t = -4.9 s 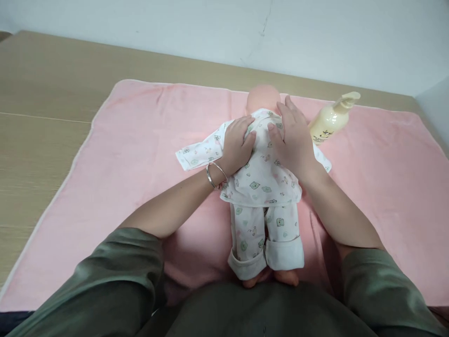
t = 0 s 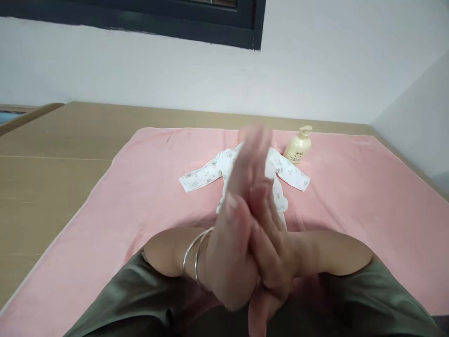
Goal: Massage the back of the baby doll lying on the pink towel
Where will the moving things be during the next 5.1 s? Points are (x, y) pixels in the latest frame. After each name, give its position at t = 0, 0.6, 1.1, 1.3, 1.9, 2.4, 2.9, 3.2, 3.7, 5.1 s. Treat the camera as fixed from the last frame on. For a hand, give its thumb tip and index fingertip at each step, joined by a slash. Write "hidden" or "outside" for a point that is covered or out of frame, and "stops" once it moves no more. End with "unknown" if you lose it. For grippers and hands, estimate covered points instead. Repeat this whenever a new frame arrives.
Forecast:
baby doll in white patterned pajamas: (270, 187) (270, 187) (253, 197) stops

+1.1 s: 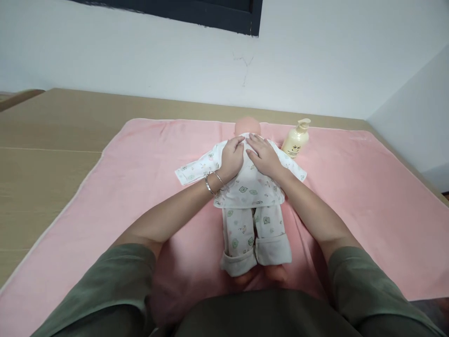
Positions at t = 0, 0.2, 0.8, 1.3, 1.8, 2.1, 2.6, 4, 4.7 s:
right hand: (247, 150)/(244, 140) (248, 154)/(254, 141) (251, 151)/(256, 142) (250, 150)/(255, 143) (251, 149)/(254, 143) (251, 147)/(255, 138) (249, 149)/(255, 137) (253, 141)/(256, 144) (249, 149)/(254, 146)

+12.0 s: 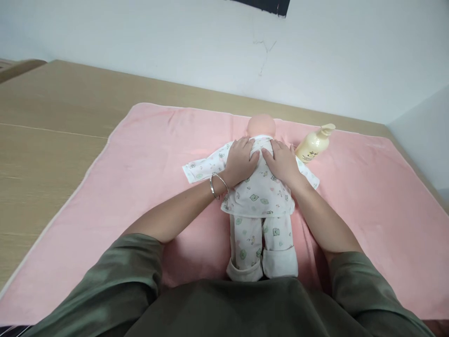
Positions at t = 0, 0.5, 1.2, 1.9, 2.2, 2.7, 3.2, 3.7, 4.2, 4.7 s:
left hand: (255, 149)/(255, 140) (256, 149)/(256, 139) (257, 151)/(253, 141) (255, 150)/(252, 139) (253, 149)/(251, 137) (251, 150)/(253, 140) (252, 152)/(254, 142) (250, 136)/(256, 136) (290, 101)/(313, 112) (280, 108)/(303, 114)
right hand: (263, 147)/(268, 139) (263, 147)/(267, 141) (266, 154)/(270, 146) (263, 157)/(266, 143) (265, 153)/(264, 138) (261, 154)/(260, 138) (262, 156)/(257, 144) (284, 149)/(267, 136) (321, 128)/(318, 113) (282, 149)/(281, 118)

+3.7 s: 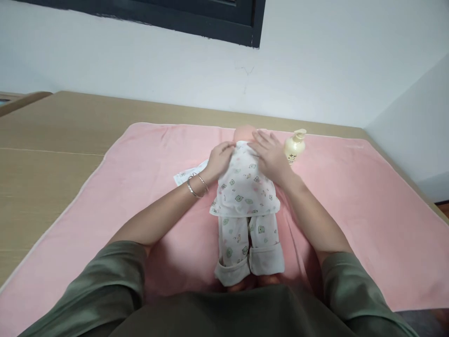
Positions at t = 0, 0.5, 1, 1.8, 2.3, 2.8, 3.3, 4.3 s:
left hand: (233, 145)/(240, 145) (263, 114)/(286, 121) (249, 119)/(273, 124) unknown
right hand: (264, 155)/(248, 144) (293, 134)/(291, 122) (252, 151)/(253, 127) (207, 236)/(193, 207) (222, 217)/(199, 186) (221, 210)/(200, 189) (246, 171)/(228, 154) (250, 159)/(253, 150)

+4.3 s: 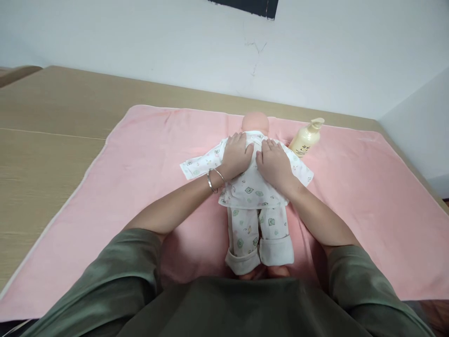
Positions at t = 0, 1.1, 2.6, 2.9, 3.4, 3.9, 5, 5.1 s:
left hand: (252, 146)/(250, 138) (253, 147)/(253, 143) (256, 148)/(257, 145) (256, 148)/(252, 140) (255, 149)/(255, 147) (255, 150)/(255, 142) (255, 149)/(254, 141) (255, 149)/(253, 139)
right hand: (260, 150)/(263, 140) (259, 149)/(260, 143) (261, 145)/(264, 145) (263, 148)/(267, 150) (263, 146)/(264, 146) (264, 148)/(264, 149) (262, 146)/(262, 138) (262, 147)/(262, 141)

